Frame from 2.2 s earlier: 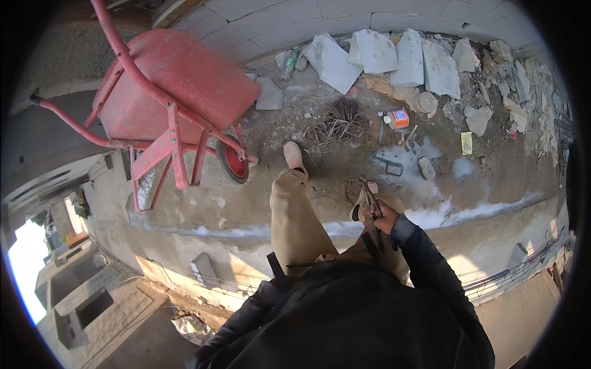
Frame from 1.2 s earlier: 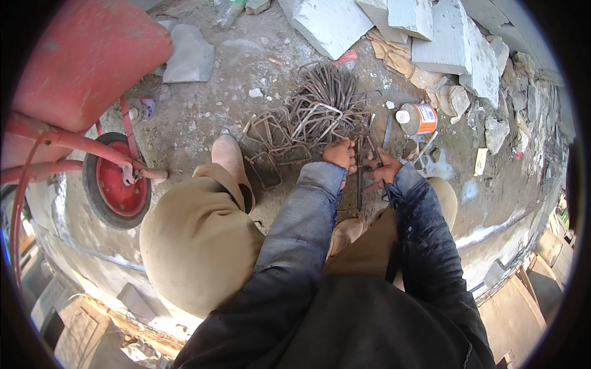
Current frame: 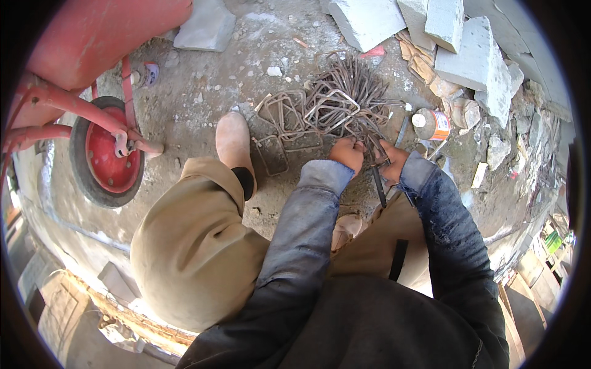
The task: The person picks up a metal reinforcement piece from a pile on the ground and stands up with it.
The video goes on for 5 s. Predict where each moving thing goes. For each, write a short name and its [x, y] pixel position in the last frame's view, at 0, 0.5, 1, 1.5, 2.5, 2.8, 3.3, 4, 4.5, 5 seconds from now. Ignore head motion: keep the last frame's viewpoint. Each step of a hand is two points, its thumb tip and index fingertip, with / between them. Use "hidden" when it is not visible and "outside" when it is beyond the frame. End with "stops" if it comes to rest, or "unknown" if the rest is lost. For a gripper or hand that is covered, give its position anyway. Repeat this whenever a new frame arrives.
long-handled metal cutters with black grips: [374, 157] [378, 164] [374, 173] [373, 171] [377, 169] [380, 162] [375, 170] [379, 163] stops
left hand: [360, 141]/[361, 149] [365, 137]/[365, 145] [382, 147]/[378, 160] [379, 150]/[374, 155] [385, 150]/[383, 153] [380, 147]/[369, 149] [381, 149]/[374, 159] [381, 142]/[384, 157] [395, 157]/[394, 164] [386, 165]/[393, 165]
right hand: [385, 172]/[375, 145] [373, 176]/[368, 161] [370, 199]/[364, 193] [374, 208]/[365, 200] [361, 202]/[385, 175] [361, 179]/[366, 167] [375, 193]/[369, 191] [376, 198]/[395, 169] [388, 195]/[389, 190] [395, 189]/[387, 185]

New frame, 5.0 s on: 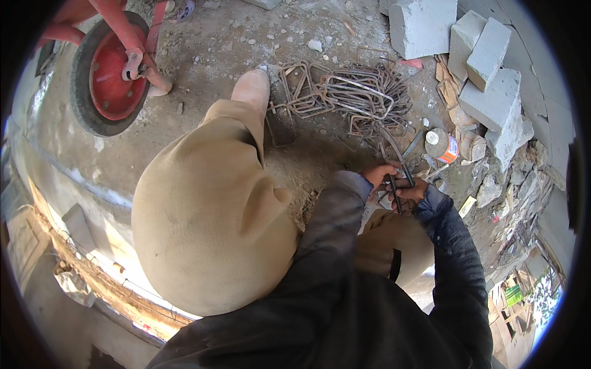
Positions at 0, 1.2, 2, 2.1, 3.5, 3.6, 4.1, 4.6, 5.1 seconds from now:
long-handled metal cutters with black grips: [392, 162] [403, 151] [391, 159] [392, 158] [377, 155] [376, 154] [367, 152] [371, 157] [410, 170]
left hand: [396, 168]/[402, 170] [415, 164]/[429, 158] [402, 151]/[395, 165] [402, 148]/[395, 162] [379, 137]/[387, 148] [378, 135]/[383, 148] [381, 138]/[370, 150] [378, 135]/[374, 149] [360, 130]/[356, 135]
right hand: [400, 193]/[392, 187] [417, 158]/[419, 152] [379, 185]/[381, 174] [375, 180]/[379, 168] [381, 183]/[365, 188] [376, 186]/[366, 191] [354, 181]/[355, 185] [366, 181]/[363, 179] [419, 225]/[418, 226]

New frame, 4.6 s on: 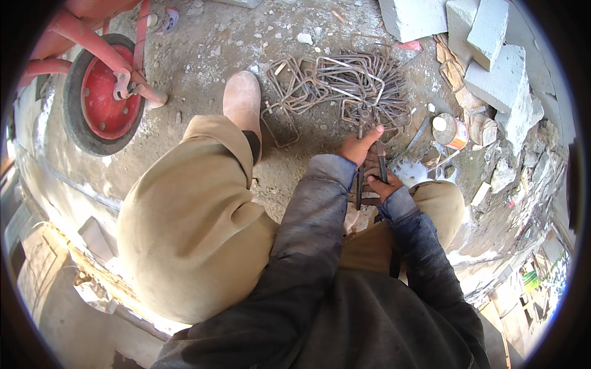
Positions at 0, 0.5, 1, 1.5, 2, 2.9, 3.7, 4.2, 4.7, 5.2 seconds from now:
long-handled metal cutters with black grips: [370, 149] [412, 161] [455, 166] [461, 169] [463, 175] [459, 176] [454, 179] [454, 187] stops
left hand: [375, 126]/[373, 141] [357, 122]/[354, 127] [353, 119]/[338, 115] [327, 110]/[323, 108] [328, 99]/[313, 102] [330, 93]/[328, 88] [325, 93]/[320, 80] [325, 90]/[325, 76] [316, 92]/[315, 83] [321, 76]/[313, 83]
right hand: [367, 176]/[364, 174] [426, 220]/[424, 220] [437, 223]/[434, 219] [436, 227]/[433, 224] [435, 229]/[433, 225] [435, 229]/[434, 223] [432, 228]/[431, 222] [432, 232]/[432, 226] stops

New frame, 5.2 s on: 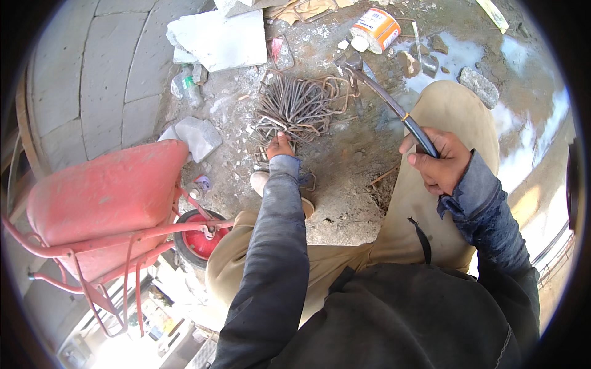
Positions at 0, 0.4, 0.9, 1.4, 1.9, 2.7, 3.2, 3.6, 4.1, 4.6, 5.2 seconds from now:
long-handled metal cutters with black grips: [379, 94] [377, 93] [310, 139] [308, 120] [306, 129] [316, 141] [321, 130] [310, 130] [316, 142] [312, 137] [344, 133]
left hand: [280, 132]/[287, 136] [270, 137]/[273, 138] [328, 149]/[323, 147] [343, 123]/[354, 122] [335, 130]/[346, 131] [340, 147]/[338, 149] [344, 139]/[348, 139] [334, 134]/[339, 133] [335, 132]/[345, 128] [333, 154]/[336, 154] [366, 141]/[371, 146]
right hand: [415, 159]/[408, 153] [413, 155]/[408, 152] [330, 168]/[331, 165] [293, 120]/[286, 115] [290, 127]/[285, 119] [317, 146]/[305, 138] [329, 132]/[319, 122] [308, 133]/[300, 122] [302, 161]/[298, 148] [314, 144]/[311, 133] [349, 151]/[335, 138]

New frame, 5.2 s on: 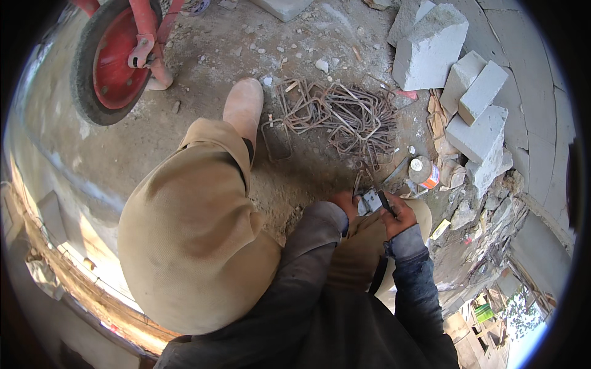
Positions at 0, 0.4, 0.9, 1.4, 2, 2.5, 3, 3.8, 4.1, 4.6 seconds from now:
long-handled metal cutters with black grips: [368, 184] [369, 159] [368, 153] [338, 159] [308, 177] [366, 164] [367, 160] [355, 161] [356, 160] [343, 174]
left hand: [355, 195]/[348, 197] [366, 178]/[361, 185] [367, 169]/[371, 178] [354, 171]/[354, 169] [341, 178]/[331, 177] [366, 175]/[363, 181] [364, 171]/[365, 181] [362, 170]/[362, 172] [360, 147]/[369, 156] [355, 160]/[365, 163]
right hand: [383, 212]/[384, 195] [386, 183]/[386, 166] [386, 162]/[386, 151] [351, 173]/[355, 161] [328, 202]/[323, 177] [384, 188]/[383, 172] [380, 181]/[380, 167] [354, 175]/[356, 162] [354, 169]/[357, 158] [320, 201]/[331, 194]

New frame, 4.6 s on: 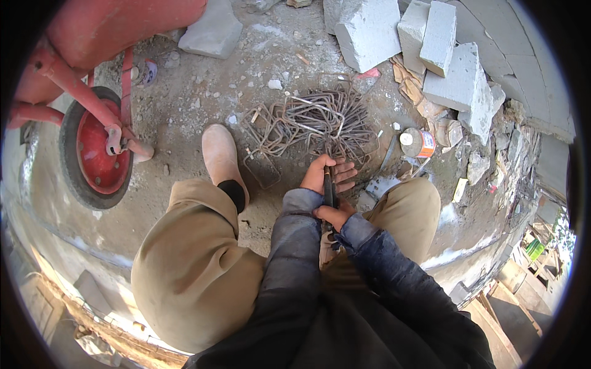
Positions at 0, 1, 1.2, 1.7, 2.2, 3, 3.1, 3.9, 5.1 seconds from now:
long-handled metal cutters with black grips: [329, 178] [321, 182] [319, 183] [323, 181] [326, 170] [323, 182] [328, 184] [370, 182] [384, 180]
left hand: [333, 162]/[346, 160] [329, 158]/[328, 167] [326, 158]/[330, 167] [333, 160]/[326, 170] [338, 165]/[327, 171] [336, 162]/[328, 170] [339, 160]/[331, 170] [368, 154]/[364, 171] [394, 170]/[391, 174]
right hand: [316, 212]/[327, 200] [333, 188]/[302, 201] [319, 202]/[306, 205] [314, 204]/[313, 210] [310, 197]/[311, 208] [314, 205]/[306, 208] [320, 205]/[313, 208] [373, 208]/[368, 211] [390, 209]/[400, 195]

